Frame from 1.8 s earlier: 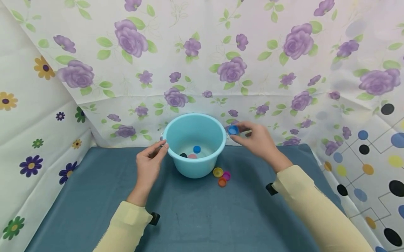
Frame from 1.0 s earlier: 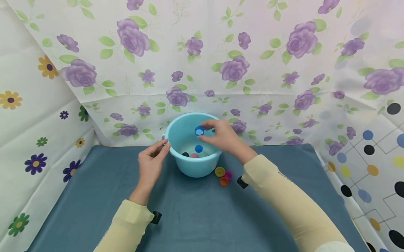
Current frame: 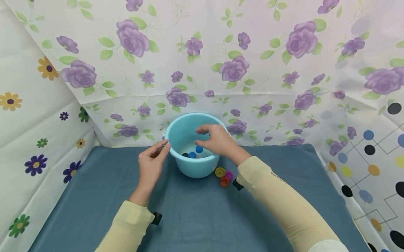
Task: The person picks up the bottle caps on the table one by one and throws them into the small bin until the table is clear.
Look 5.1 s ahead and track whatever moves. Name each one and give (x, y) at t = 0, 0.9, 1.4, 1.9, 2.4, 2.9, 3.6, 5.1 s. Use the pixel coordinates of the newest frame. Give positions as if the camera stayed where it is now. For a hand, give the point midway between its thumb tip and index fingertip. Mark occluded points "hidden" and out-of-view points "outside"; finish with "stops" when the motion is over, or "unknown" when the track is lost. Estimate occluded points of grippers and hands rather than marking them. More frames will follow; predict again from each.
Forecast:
right hand: (193, 137) (221, 132) (235, 139) (238, 153) (233, 167) (229, 173) (225, 176) (233, 172)

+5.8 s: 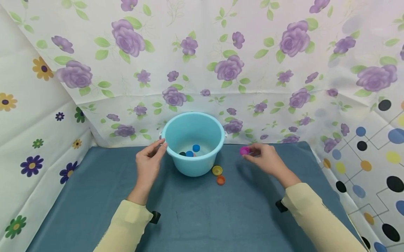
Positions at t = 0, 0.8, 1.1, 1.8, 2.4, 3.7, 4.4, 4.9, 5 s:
magenta bottle cap: (244, 150) (234, 124) (226, 118) (199, 120) (188, 131) (192, 152) stops
right hand: (241, 153) (230, 128) (222, 122) (197, 124) (186, 134) (213, 126) (227, 152) (222, 168) (221, 170)

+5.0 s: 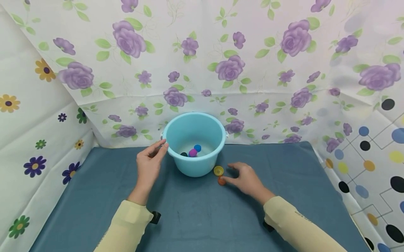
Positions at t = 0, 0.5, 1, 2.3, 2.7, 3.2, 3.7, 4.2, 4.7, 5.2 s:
orange bottle cap: (222, 181) (222, 181) (222, 180) (234, 165) (243, 149) (244, 137) (242, 131) (236, 124) (213, 120) (195, 131)
right hand: (222, 170) (220, 178) (220, 180) (230, 165) (238, 151) (241, 140) (238, 135) (231, 128) (211, 125) (193, 134)

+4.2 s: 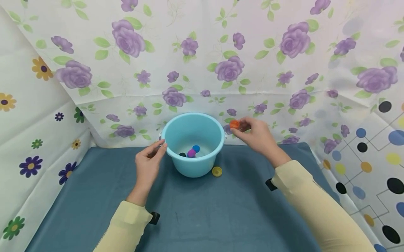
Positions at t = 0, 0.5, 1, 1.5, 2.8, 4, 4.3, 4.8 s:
orange bottle cap: (235, 125) (213, 121) (195, 131) (193, 135) hidden hidden hidden hidden
right hand: (230, 128) (210, 125) (192, 135) (190, 138) (213, 122) (221, 158) (217, 164) (214, 168)

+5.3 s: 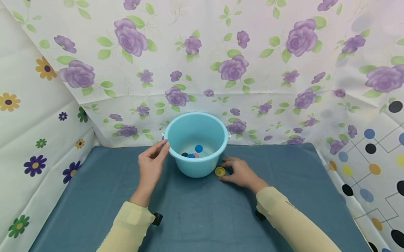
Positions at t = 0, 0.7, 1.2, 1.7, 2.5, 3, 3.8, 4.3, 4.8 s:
yellow bottle cap: (220, 172) (224, 171) (233, 169) (244, 156) (246, 140) (239, 125) (208, 120) (196, 127) (190, 132)
right hand: (217, 171) (221, 171) (229, 168) (240, 157) (242, 142) (235, 127) (207, 123) (195, 129) (189, 135)

